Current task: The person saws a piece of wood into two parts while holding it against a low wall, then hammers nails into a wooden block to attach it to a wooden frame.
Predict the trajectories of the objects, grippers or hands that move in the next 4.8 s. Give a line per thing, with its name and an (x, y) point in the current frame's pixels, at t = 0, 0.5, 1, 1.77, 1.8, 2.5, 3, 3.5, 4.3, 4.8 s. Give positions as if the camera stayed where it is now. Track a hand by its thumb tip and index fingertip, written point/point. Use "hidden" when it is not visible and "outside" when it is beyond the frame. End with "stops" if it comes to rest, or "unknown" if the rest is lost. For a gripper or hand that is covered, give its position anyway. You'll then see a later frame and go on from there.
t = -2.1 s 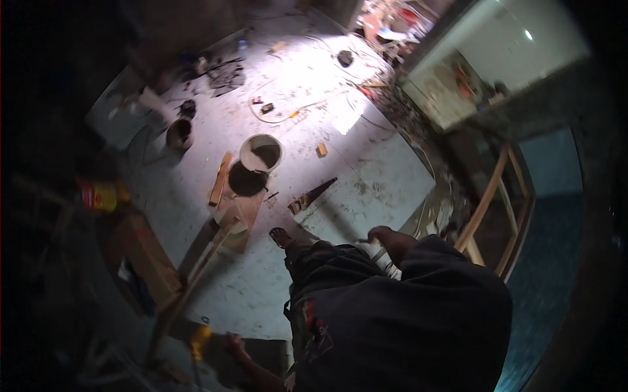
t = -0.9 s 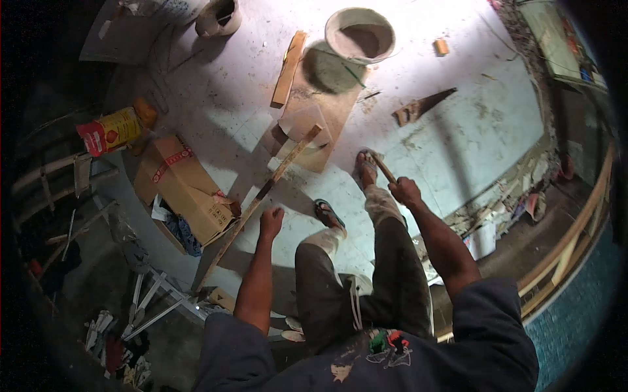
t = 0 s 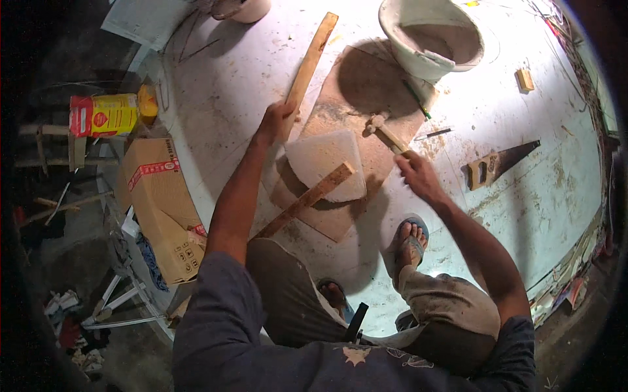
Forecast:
wooden-handled hammer: (391, 139) (391, 167) stops
hand saw: (500, 164) (500, 164) (500, 164) (500, 164) (500, 164) (500, 164) (502, 182) (546, 251) (317, 231) (301, 191)
short thick wooden plank: (307, 71) (257, 152) (271, 196) (224, 208) (232, 206) (324, 160) (321, 164) (319, 151) (321, 159) (301, 161)
long thin wooden batten: (270, 228) (256, 226) (267, 222) (295, 258) (296, 258) (264, 271) stops
left hand: (294, 99)/(297, 109) (263, 176)/(256, 169) (268, 206)/(252, 189) (253, 209)/(235, 194) (256, 208)/(239, 191) (307, 175)/(294, 142) (301, 175)/(284, 146) (309, 164)/(300, 142) (312, 147)/(302, 149) (299, 151)/(287, 150)
right hand: (396, 159)/(398, 159) (337, 143)/(345, 136) (452, 162)/(461, 150) (379, 214)/(374, 204) (379, 215)/(374, 205) (470, 199)/(485, 188) (472, 195)/(481, 179) (520, 351)/(543, 346) (305, 313)/(333, 291) (302, 232)/(315, 217)

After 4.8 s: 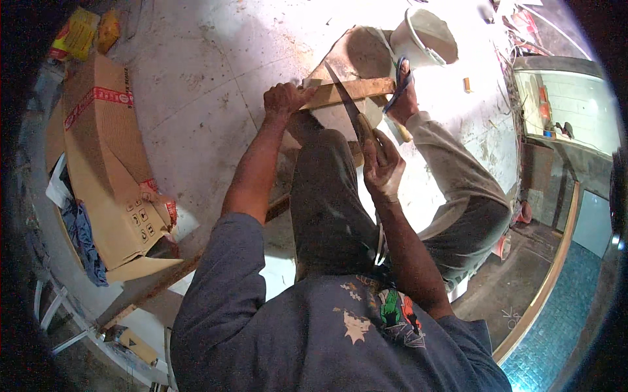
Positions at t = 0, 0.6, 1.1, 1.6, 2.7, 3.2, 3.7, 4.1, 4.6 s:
hand saw: (353, 114) (362, 110) (365, 122) (361, 115) (358, 66) (549, 135) (512, 142) (535, 171) (526, 165)
short thick wooden plank: (341, 93) (351, 94) (330, 91) (328, 90) (329, 88) (339, 92) (506, 175) (516, 196) (509, 203)
left hand: (317, 91)/(291, 92) (317, 91)/(289, 94) (314, 84)/(286, 86) (319, 81)/(290, 84) (316, 74)/(285, 76) (310, 92)/(283, 99) (473, 165)/(462, 148) (340, 116)/(334, 87) (311, 133)/(293, 115)
right hand: (370, 142)/(375, 133) (377, 139)/(383, 130) (392, 162)/(393, 151) (378, 131)/(380, 118) (372, 87)/(377, 76) (556, 202)/(558, 184) (526, 202)/(525, 191) (542, 215)/(539, 208) (545, 224)/(540, 216)

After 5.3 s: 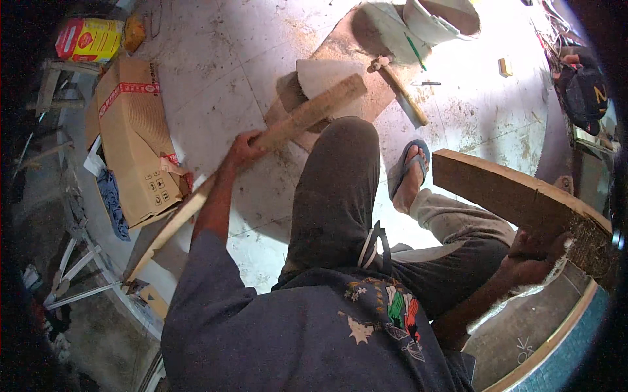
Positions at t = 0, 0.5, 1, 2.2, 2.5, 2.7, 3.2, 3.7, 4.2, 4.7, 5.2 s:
hand saw: (558, 157) (475, 101) (436, 125) (343, 140) (365, 91) (349, 103) (354, 92) (352, 70) (346, 92) (352, 68) (342, 82)
short thick wooden plank: (525, 201) (476, 137) (397, 71) (363, 89) (383, 94) (368, 86) (366, 83) (371, 85) (377, 79) (369, 82) (352, 80)
left hand: (264, 150)/(262, 135) (265, 113)/(257, 103) (357, 100)/(359, 72) (335, 78)/(329, 73) (349, 86)/(343, 72) (336, 85)/(329, 80) (327, 85)/(319, 80) (330, 86)/(319, 83) (355, 72)/(347, 71) (329, 72)/(319, 77) (313, 75)/(309, 80)
right hand: (568, 237)/(565, 216) (519, 152)/(507, 135) (445, 137)/(449, 130) (350, 185)/(362, 161) (359, 113)/(365, 102) (345, 122)/(353, 104) (342, 140)/(353, 113) (339, 126)/(350, 104) (342, 111)/(348, 97) (363, 114)/(366, 95) (359, 125)/(361, 102)

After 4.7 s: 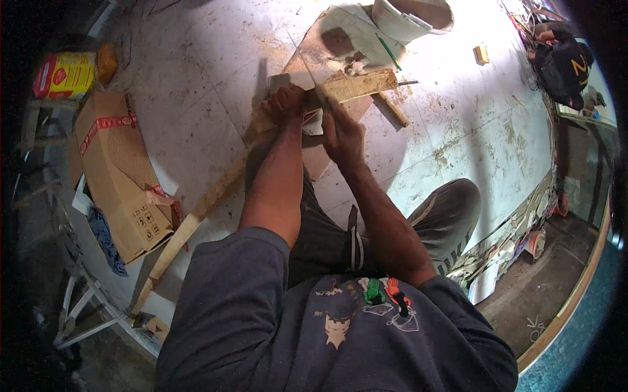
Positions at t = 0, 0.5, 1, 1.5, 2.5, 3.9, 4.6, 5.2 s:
hand saw: (315, 83) (308, 99) (338, 144) (319, 147) (315, 81) (341, 163) (298, 102) (325, 138)
short thick wooden plank: (337, 91) (319, 92) (330, 101) (306, 98) (337, 98) (322, 94) (310, 91) (317, 84)
left hand: (295, 88)/(286, 95) (280, 93)/(277, 98) (297, 95)/(289, 101) (274, 93)/(270, 100) (298, 100)/(290, 105) (284, 97)/(277, 101) (273, 94)/(271, 100) (284, 93)/(276, 97)
right hand: (333, 129)/(334, 109) (330, 140)/(330, 117) (356, 181)/(352, 157) (342, 181)/(335, 159) (328, 137)/(333, 112) (350, 197)/(347, 171) (328, 148)/(326, 128) (336, 177)/(335, 150)

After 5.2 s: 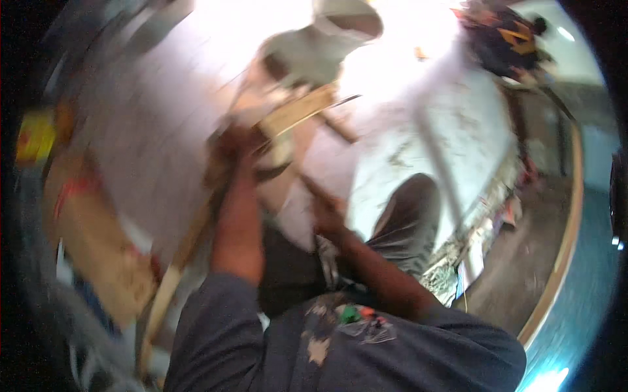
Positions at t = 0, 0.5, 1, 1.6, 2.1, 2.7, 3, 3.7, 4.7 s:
hand saw: (297, 171) (293, 118) (268, 125) (316, 193) (272, 115) (285, 160) (269, 115) (282, 132) (280, 142)
short thick wooden plank: (285, 118) (313, 120) (287, 122) (289, 120) (296, 117) (280, 127) (291, 118) (292, 121) (283, 123)
left hand: (254, 130)/(247, 135) (266, 133)/(255, 135) (251, 128)/(242, 136) (255, 126)/(246, 131) (260, 124)/(251, 131) (249, 129)/(243, 135) (258, 123)/(253, 130) (256, 124)/(253, 131) (256, 130)/(252, 137)
right hand: (313, 207)/(308, 182) (300, 169)/(298, 147) (292, 174)/(290, 151) (329, 213)/(322, 191) (308, 166)/(300, 147) (311, 190)/(303, 169) (297, 151)/(295, 133) (311, 176)/(304, 154) (308, 176)/(302, 159)

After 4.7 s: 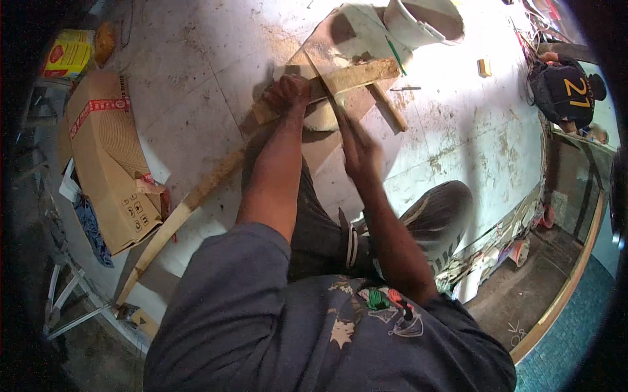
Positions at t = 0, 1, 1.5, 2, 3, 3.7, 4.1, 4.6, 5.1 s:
hand saw: (332, 100) (353, 121) (342, 83) (304, 86) (341, 146) (336, 120) (335, 115) (382, 82) (366, 90)
short thick wooden plank: (332, 83) (359, 91) (364, 89) (308, 77) (320, 83) (329, 83) (289, 91) (295, 93) (302, 94)
left hand: (301, 82)/(294, 89) (306, 78)/(293, 82) (313, 81)/(300, 85) (299, 79)/(286, 79) (286, 75)/(278, 78) (297, 80)/(288, 83) (290, 80)/(280, 84) (296, 70)/(285, 80) (292, 70)/(282, 85)
right hand: (352, 143)/(351, 124) (352, 153)/(354, 132) (346, 127)/(353, 110) (345, 139)/(347, 124) (359, 192)/(357, 169) (353, 163)/(358, 146) (348, 149)/(352, 133) (371, 123)/(384, 100) (398, 106)/(418, 98)

